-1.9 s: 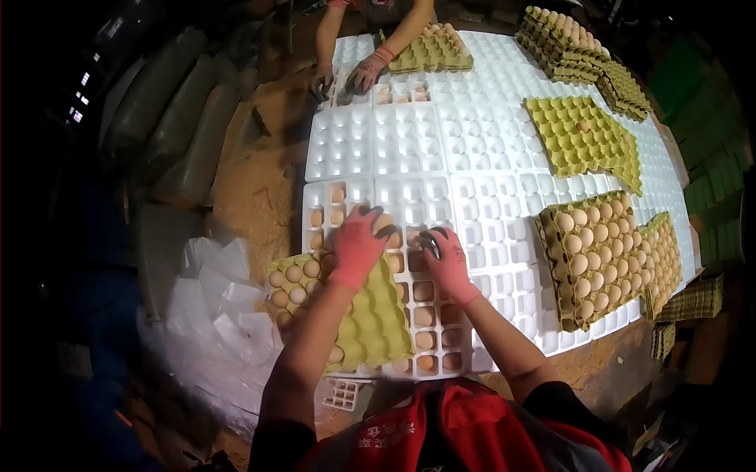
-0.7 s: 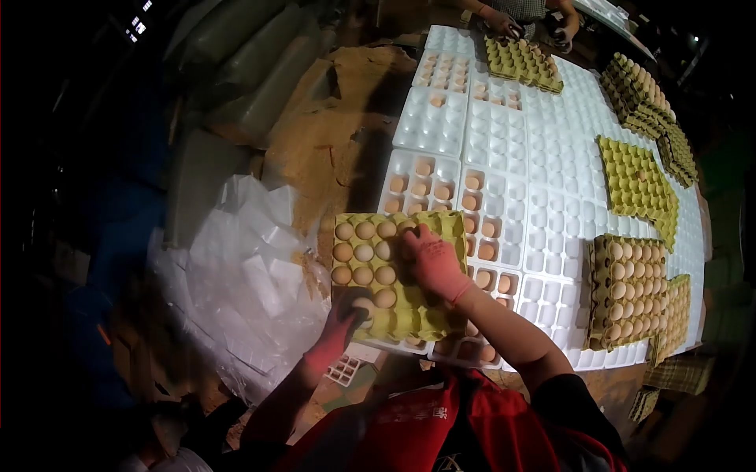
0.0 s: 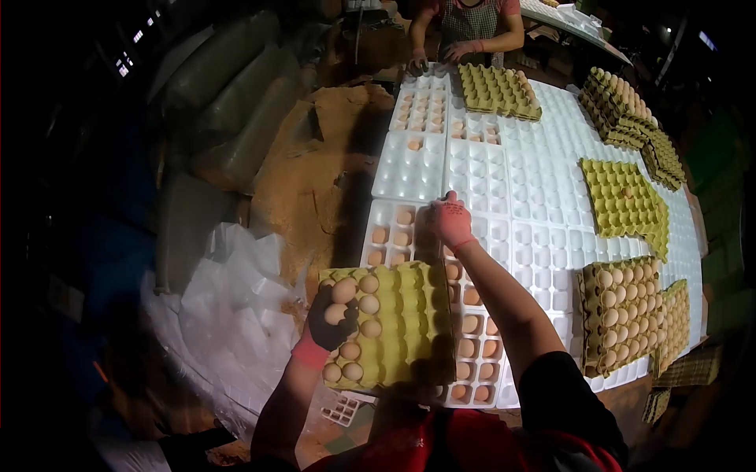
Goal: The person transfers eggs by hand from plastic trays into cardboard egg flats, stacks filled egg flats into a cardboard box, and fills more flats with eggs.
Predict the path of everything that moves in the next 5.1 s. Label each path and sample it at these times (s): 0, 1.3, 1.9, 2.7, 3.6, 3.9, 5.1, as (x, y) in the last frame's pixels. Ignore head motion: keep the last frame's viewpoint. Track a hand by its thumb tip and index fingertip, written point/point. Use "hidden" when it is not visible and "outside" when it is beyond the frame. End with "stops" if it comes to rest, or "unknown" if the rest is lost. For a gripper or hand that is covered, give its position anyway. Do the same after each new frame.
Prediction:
left hand: (345, 296)/(357, 289) (351, 385)/(345, 366) (325, 348)/(324, 341) (386, 365)/(389, 353) (417, 162)/(408, 156) (468, 188)/(468, 172) (370, 376)/(363, 355)
right hand: (433, 220)/(434, 208) (366, 339)/(363, 320) (379, 293)/(373, 273) (415, 171)/(421, 165) (480, 166)/(480, 152) (511, 204)/(511, 192) (375, 300)/(361, 273)

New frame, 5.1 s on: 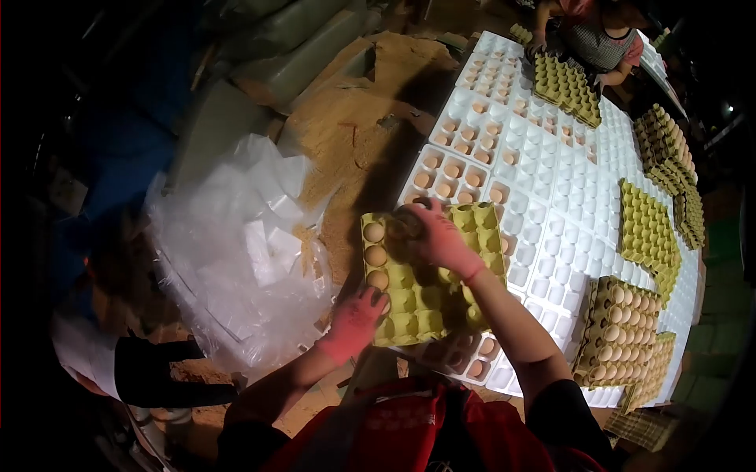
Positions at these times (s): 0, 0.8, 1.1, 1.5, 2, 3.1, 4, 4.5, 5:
yellow cardboard egg flat: (431, 274) (431, 274) (431, 274) (431, 274) (431, 274) (431, 274) (670, 234) (657, 223) (646, 226)
handful of brown eggs: (377, 269) (415, 245) (510, 167) hidden hidden hidden hidden hidden hidden
left hand: (379, 320)/(379, 295) (431, 254)/(432, 235) (516, 178)/(512, 159) (532, 207)/(538, 187) (424, 246)/(424, 232) (527, 240)/(540, 215) (430, 307)/(423, 287) (549, 367)/(555, 350) (617, 356)/(606, 346)
right hand: (411, 239)/(406, 206) (535, 160)/(541, 150) (557, 202)/(562, 190) (576, 247)/(579, 234) (480, 250)/(473, 229) (547, 275)/(551, 261) (705, 263)/(705, 259) (693, 256)/(694, 249) (656, 336)/(664, 321)

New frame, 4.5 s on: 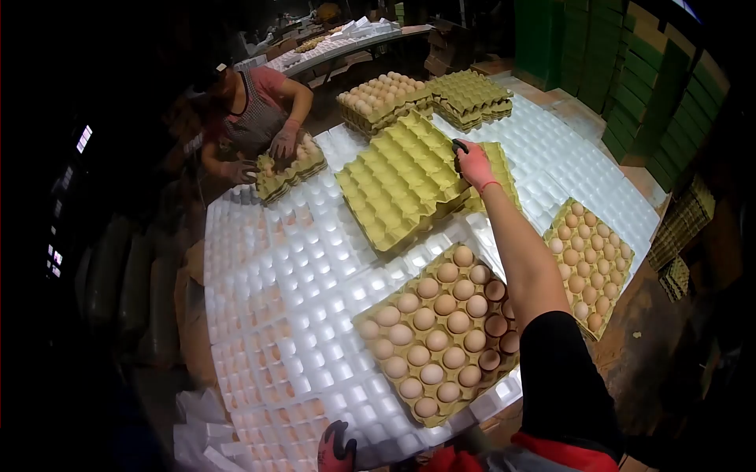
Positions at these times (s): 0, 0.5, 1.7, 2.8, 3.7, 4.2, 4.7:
yellow cardboard egg flat: (402, 183) (397, 199) stops
yellow cardboard egg flat: (439, 334) (440, 336) (258, 425) stops
handful of brown eggs: hidden hidden hidden hidden hidden (225, 408) (229, 383)
left hand: (351, 442)/(344, 427) (409, 388)/(406, 379) (286, 465)/(275, 449) (370, 415)/(363, 400) (258, 421)/(251, 410) (221, 407)/(224, 390) (234, 389)/(231, 365)
right hand: (458, 149)/(456, 141) (485, 291)/(486, 258) (288, 461)/(282, 447) (324, 410)/(312, 398) (259, 393)/(265, 393) (275, 374)/(267, 362) (276, 348)/(273, 335)

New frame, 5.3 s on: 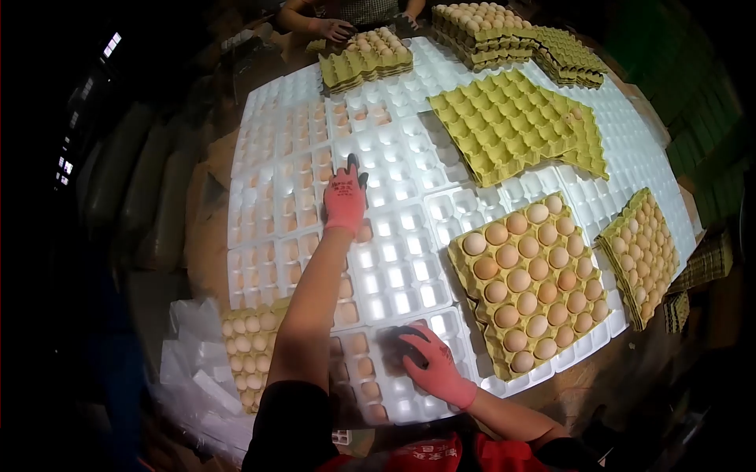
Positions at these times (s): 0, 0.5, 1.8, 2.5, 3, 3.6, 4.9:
left hand: (363, 187)/(352, 163) (227, 348)/(230, 340) (261, 382)/(253, 359) (369, 324)/(366, 299) (381, 260)/(380, 239) (262, 412)/(251, 396) (244, 375)/(237, 359)
right hand: (403, 359)/(400, 336) (332, 377)/(320, 360) (275, 363)/(271, 355) (391, 280)/(391, 260) (406, 256)/(402, 238) (277, 371)/(255, 352) (243, 333)/(253, 308)

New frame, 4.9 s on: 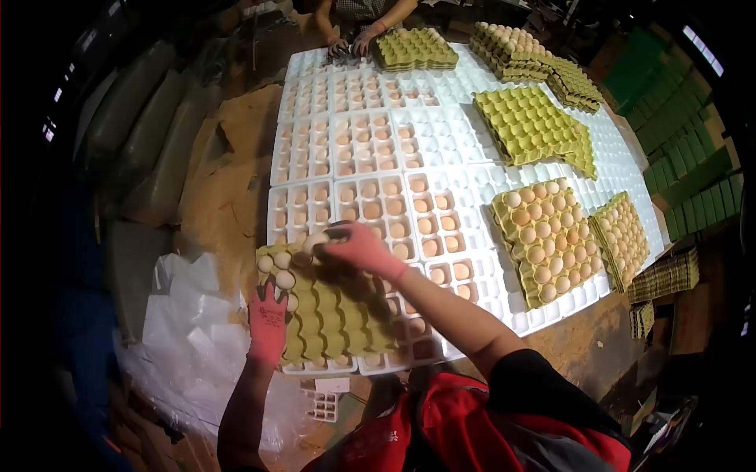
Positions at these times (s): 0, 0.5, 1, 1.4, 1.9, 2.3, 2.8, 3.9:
handful of brown eggs: (279, 295) (325, 246) (447, 138) hidden hidden hidden hidden hidden
left hand: (284, 315)/(279, 296) (329, 254)/(329, 240) (452, 145)/(442, 132) (464, 160)/(463, 143) (362, 258)/(358, 243) (275, 362)/(271, 338) (276, 358)/(270, 338) (280, 336)/(269, 322)
right hand: (323, 250)/(327, 231) (434, 152)/(435, 145) (446, 207)/(450, 190) (463, 243)/(467, 224) (398, 250)/(392, 230) (295, 253)/(296, 238) (280, 263)/(277, 243) (471, 220)/(474, 204)

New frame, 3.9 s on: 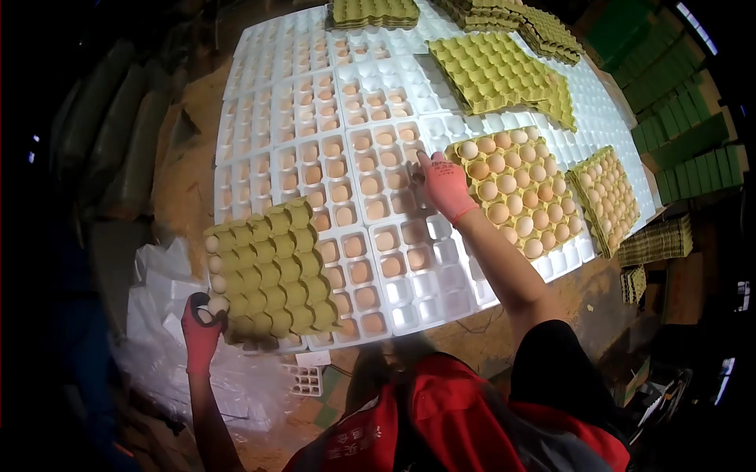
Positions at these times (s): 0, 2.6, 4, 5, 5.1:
left hand: (221, 315)/(210, 301) (221, 253)/(218, 236) (215, 292)/(192, 281) (507, 128)/(500, 149) (504, 131)/(498, 147)
right hand: (419, 176)/(422, 158) (384, 347)/(402, 321) (514, 286)/(535, 273) (572, 235)/(563, 227) (571, 240)/(563, 229)

